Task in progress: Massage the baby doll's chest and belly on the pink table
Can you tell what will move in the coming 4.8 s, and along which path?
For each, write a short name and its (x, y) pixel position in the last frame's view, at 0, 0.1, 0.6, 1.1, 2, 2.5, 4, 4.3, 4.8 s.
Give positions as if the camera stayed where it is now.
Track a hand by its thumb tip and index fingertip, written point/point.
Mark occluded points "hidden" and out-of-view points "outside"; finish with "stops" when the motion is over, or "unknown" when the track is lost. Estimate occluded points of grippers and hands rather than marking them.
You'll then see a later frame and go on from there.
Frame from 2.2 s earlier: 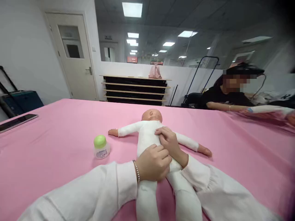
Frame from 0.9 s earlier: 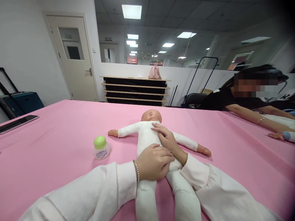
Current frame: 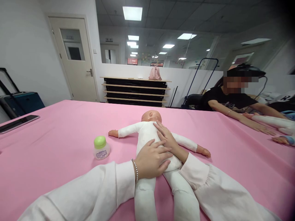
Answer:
left hand: (170, 160)/(174, 155) (164, 152)/(167, 145) (169, 161)/(174, 154) (147, 129)/(144, 121) (160, 149)/(164, 142) (170, 164)/(175, 156) (170, 166)/(174, 165) (158, 138)/(165, 146) (138, 129)/(140, 127)
right hand: (157, 131)/(153, 123) (160, 129)/(157, 122) (164, 132)/(160, 124) (152, 138)/(148, 126) (161, 130)/(157, 123) (159, 132)/(158, 124) (161, 132)/(157, 124) (155, 133)/(153, 124) (138, 174)/(131, 152)

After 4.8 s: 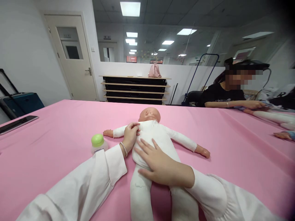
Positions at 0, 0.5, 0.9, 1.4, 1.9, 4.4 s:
baby doll with white cloth body: (153, 144) (156, 144) (157, 144) (157, 142) (155, 136) (156, 137)
left hand: (138, 127)/(140, 124) (152, 137)/(154, 126) (167, 160)/(175, 164) (165, 149)/(168, 142) (140, 129)/(141, 123) (148, 211)/(165, 200)
right hand: (138, 171)/(131, 150) (159, 130)/(155, 128) (159, 129)/(154, 122) (158, 130)/(150, 126) (163, 130)/(161, 123) (184, 202)/(169, 182)

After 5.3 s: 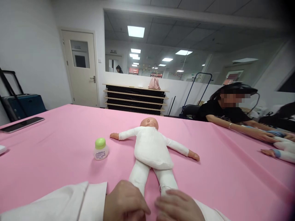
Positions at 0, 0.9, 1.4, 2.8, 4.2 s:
left hand: (144, 208)/(153, 212) (147, 152)/(152, 151) (150, 156)/(150, 158) (149, 153)/(152, 146) (150, 147)/(150, 147)

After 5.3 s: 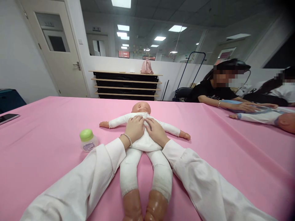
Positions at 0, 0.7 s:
left hand: (144, 124)/(145, 120) (143, 127)/(143, 130)
right hand: (146, 125)/(143, 119) (147, 128)/(146, 130)

